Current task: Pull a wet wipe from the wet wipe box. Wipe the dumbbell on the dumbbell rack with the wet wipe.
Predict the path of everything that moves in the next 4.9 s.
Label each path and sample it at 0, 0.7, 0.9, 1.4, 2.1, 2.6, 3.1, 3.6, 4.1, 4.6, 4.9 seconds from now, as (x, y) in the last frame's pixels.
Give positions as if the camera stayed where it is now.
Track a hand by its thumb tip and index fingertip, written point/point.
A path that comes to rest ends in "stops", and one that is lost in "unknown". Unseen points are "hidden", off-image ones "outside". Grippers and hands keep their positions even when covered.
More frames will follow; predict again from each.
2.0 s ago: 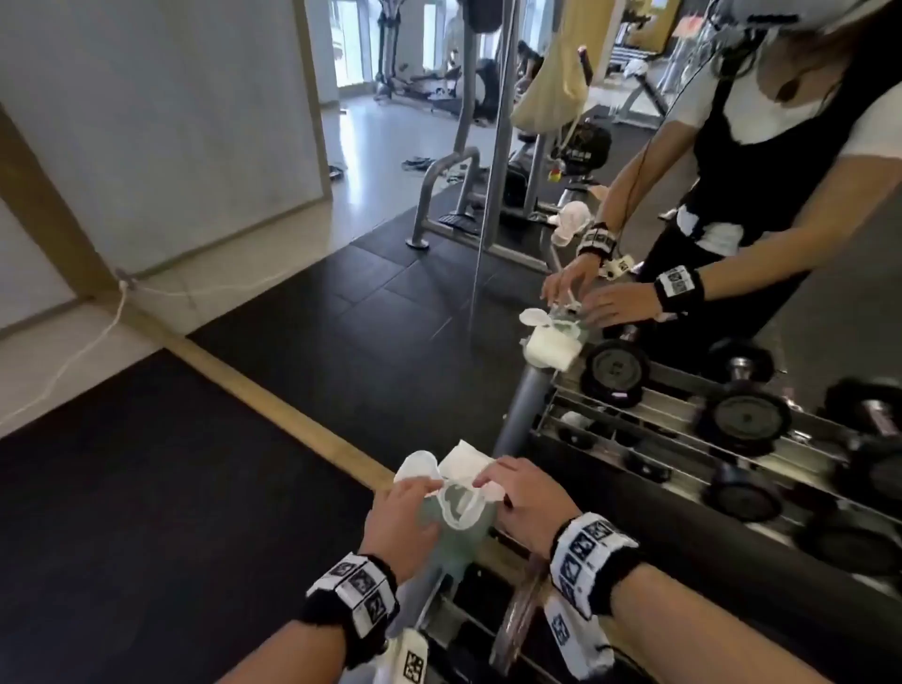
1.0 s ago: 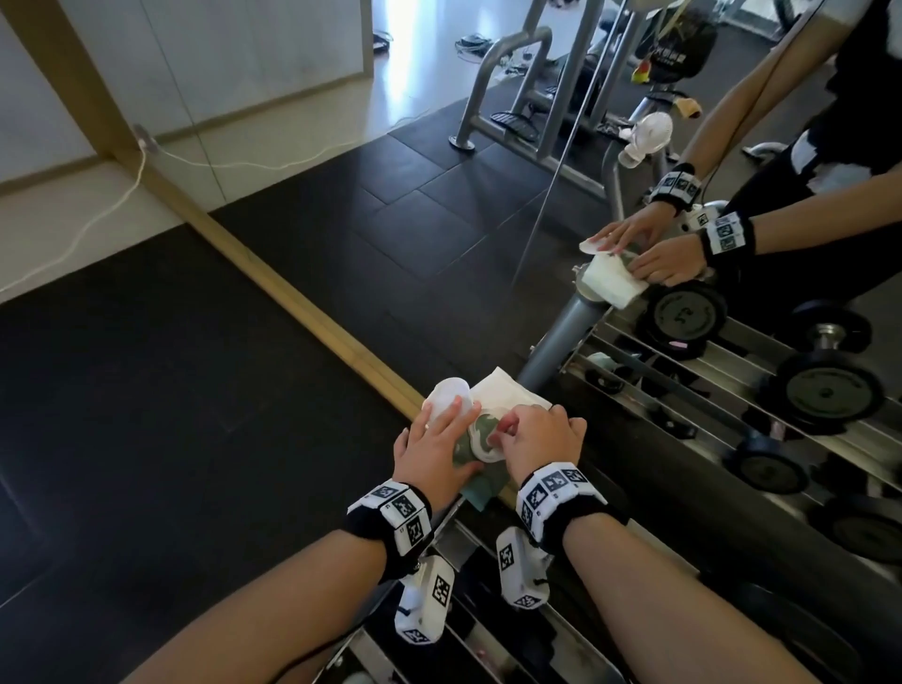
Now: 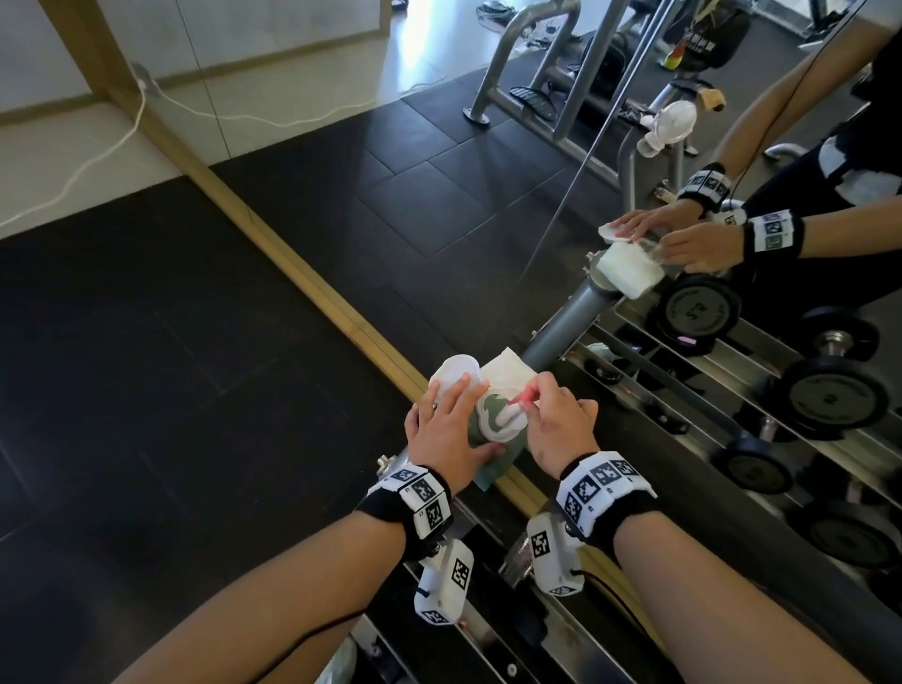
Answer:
white wet wipe: (510, 410) (588, 423) (624, 470) (670, 605) (645, 597) (615, 621) (587, 640) (581, 568) (571, 575) (563, 488) (552, 517)
left hand: (501, 443)/(482, 381) (500, 446)/(484, 382) (529, 449)/(520, 383) (671, 585)/(667, 585) (581, 530)/(574, 551) (576, 665)/(598, 585) (562, 602)/(558, 593) (577, 549)/(572, 544) (520, 553)/(546, 554) (488, 577)/(487, 544) (513, 587)/(502, 545)
right hand: (527, 401)/(524, 403) (666, 409)/(667, 409) (692, 417)/(695, 423) (727, 548)/(750, 559) (742, 625)/(785, 580) (627, 673)/(644, 592) (628, 634)/(628, 638) (601, 550)/(595, 561) (587, 563)/(575, 546) (584, 501)/(547, 480) (559, 547)/(522, 530)

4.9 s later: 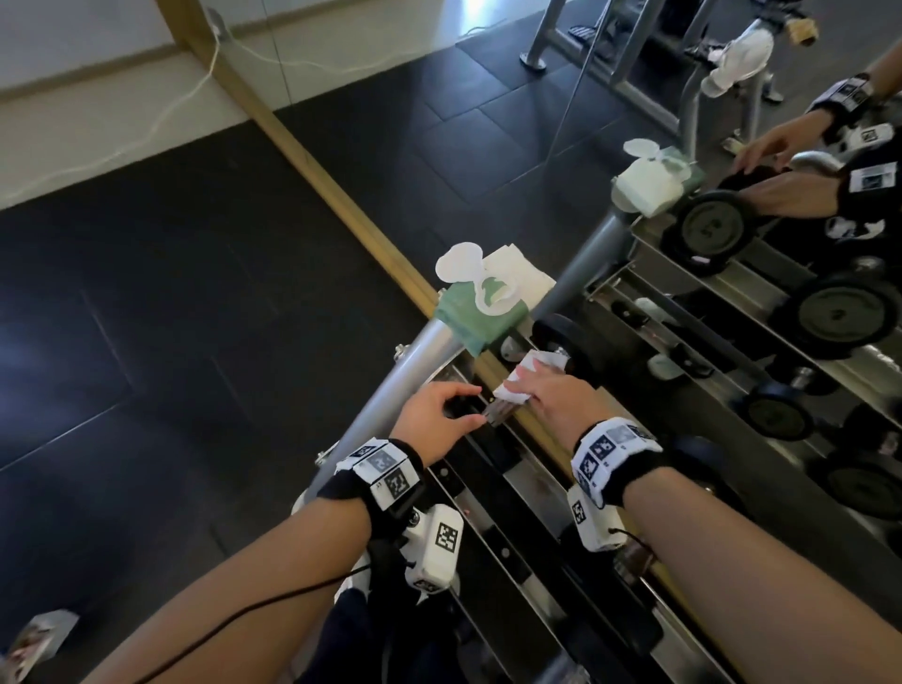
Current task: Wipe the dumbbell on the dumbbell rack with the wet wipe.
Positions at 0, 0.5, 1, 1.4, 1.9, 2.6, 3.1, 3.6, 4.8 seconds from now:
white wet wipe: (527, 375) (531, 369) (535, 367) (530, 375) (515, 399) (536, 415) (543, 387) (551, 391) (531, 399)
left hand: (482, 414)/(479, 387) (480, 420)/(467, 386) (476, 420)/(455, 385) stops
right hand: (529, 398)/(501, 386) (546, 397)/(511, 381) (542, 391)/(515, 364) (541, 393)/(515, 376) (545, 428)/(505, 393) (545, 433)/(531, 417) (544, 390)/(542, 368) (556, 397)/(550, 372) (525, 411)/(518, 390)

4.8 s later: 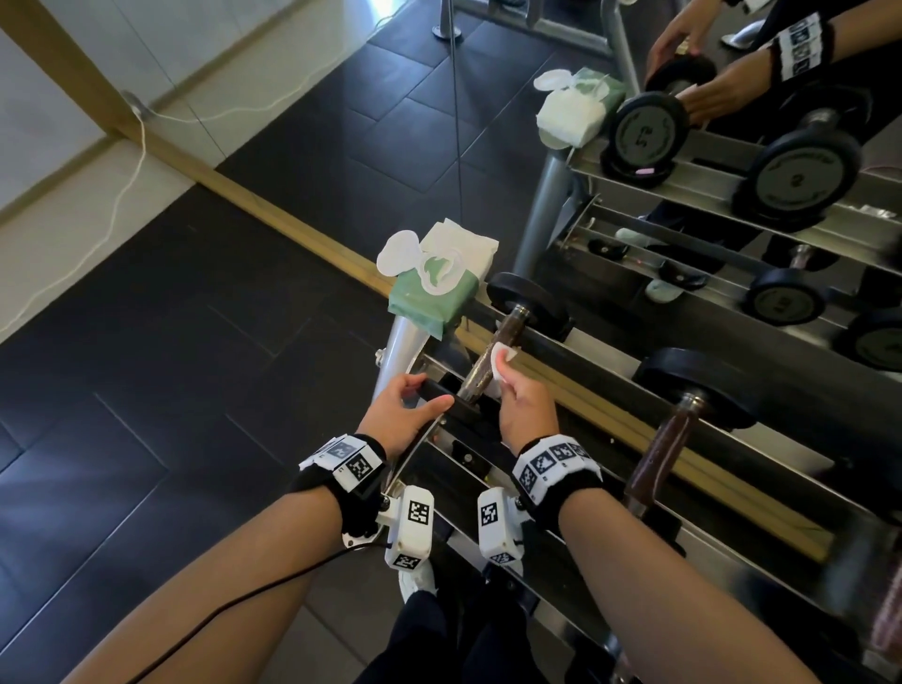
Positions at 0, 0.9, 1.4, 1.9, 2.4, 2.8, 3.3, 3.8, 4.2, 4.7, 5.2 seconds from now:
white wet wipe: (500, 362) (516, 354) (518, 367) (504, 375) (499, 384) (496, 374) (504, 369) (503, 367) (509, 353) (504, 354) (504, 369)
right hand: (497, 377)/(485, 358) (524, 353)/(512, 336) (535, 366)/(527, 353) (515, 373)/(504, 361) (509, 382)/(501, 365) (507, 369)/(495, 357) (508, 370)/(507, 346) (503, 371)/(505, 338) (512, 353)/(509, 332) (511, 353)/(505, 331) (524, 371)/(508, 350)

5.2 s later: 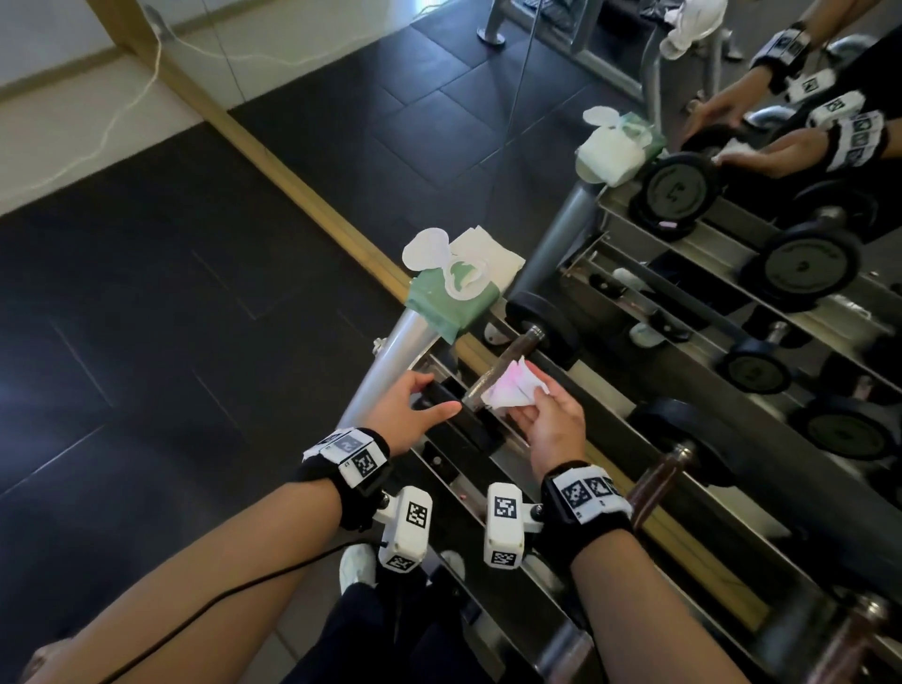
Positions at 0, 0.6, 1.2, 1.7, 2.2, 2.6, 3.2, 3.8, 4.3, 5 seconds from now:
white wet wipe: (513, 386) (487, 364) (470, 377) (475, 389) (499, 361) (492, 380) (509, 396) (659, 457) (655, 499) (641, 495)
left hand: (457, 409)/(433, 379) (456, 403)/(429, 374) (457, 405)/(430, 375) (456, 405)/(430, 374) (456, 405)/(430, 375) (458, 406)/(429, 375) (449, 437)/(436, 375) (571, 499)/(568, 434) (625, 569)/(584, 481) (619, 566)/(570, 491)
right hand: (532, 392)/(522, 369) (503, 347)/(504, 310) (491, 377)/(461, 377) (507, 391)/(468, 385) (521, 381)/(482, 369) (511, 418)/(463, 392) (512, 413)/(496, 399) (657, 446)/(628, 436) (666, 557)/(616, 516) (648, 571)/(593, 519)

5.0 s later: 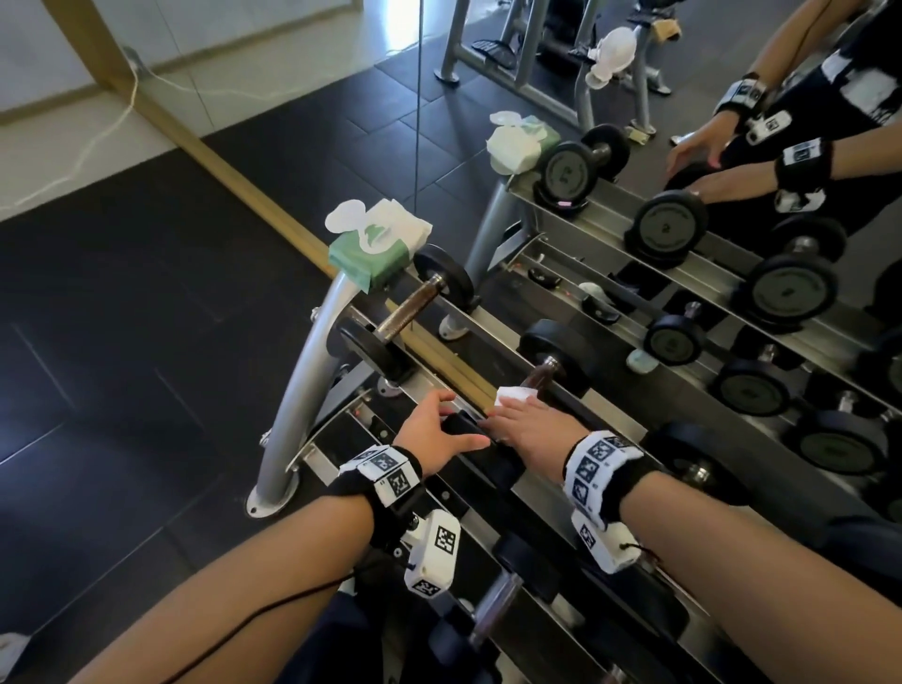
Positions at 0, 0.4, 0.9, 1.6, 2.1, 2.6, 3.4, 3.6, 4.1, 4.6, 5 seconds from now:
white wet wipe: (514, 398) (524, 389) (523, 393) (518, 414) (520, 416) (517, 407) (535, 401) (527, 420) (519, 433) (512, 430) (522, 421)
left hand: (484, 442)/(453, 394) (484, 440)/(455, 394) (484, 439)/(455, 395) (484, 441)/(459, 398) (485, 441)/(462, 401) (483, 440)/(464, 401) stops
right hand: (520, 459)/(477, 421) (533, 456)/(488, 406) (542, 462)/(499, 396) (533, 477)/(497, 416) (516, 438)/(501, 415) (504, 429)/(533, 406) (532, 406)/(536, 386) (529, 423)/(536, 396) (524, 437)/(528, 420) (508, 443)/(503, 424) (523, 419)/(513, 406)

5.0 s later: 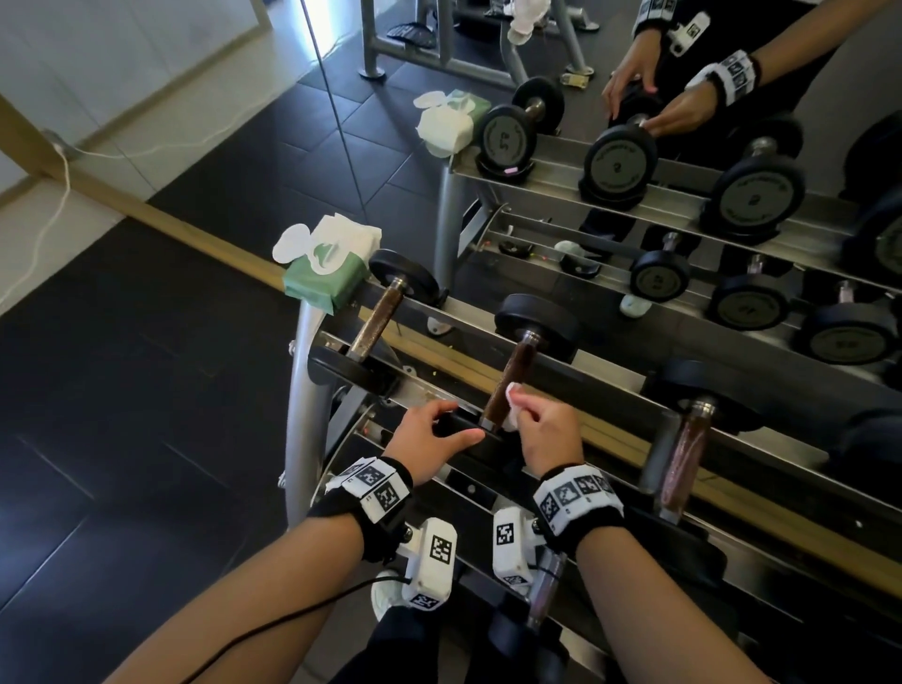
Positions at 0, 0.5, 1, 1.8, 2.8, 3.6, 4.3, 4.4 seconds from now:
white wet wipe: (513, 403) (515, 352) (499, 378) hidden (498, 369) (488, 404) (532, 395) (527, 395)
right hand: (514, 401)/(501, 391) (533, 333)/(511, 333) (520, 399)/(502, 385) (511, 409)/(485, 405) (530, 390)/(494, 380) (540, 435)/(474, 414) (544, 387)/(544, 376) (530, 385)/(533, 380)

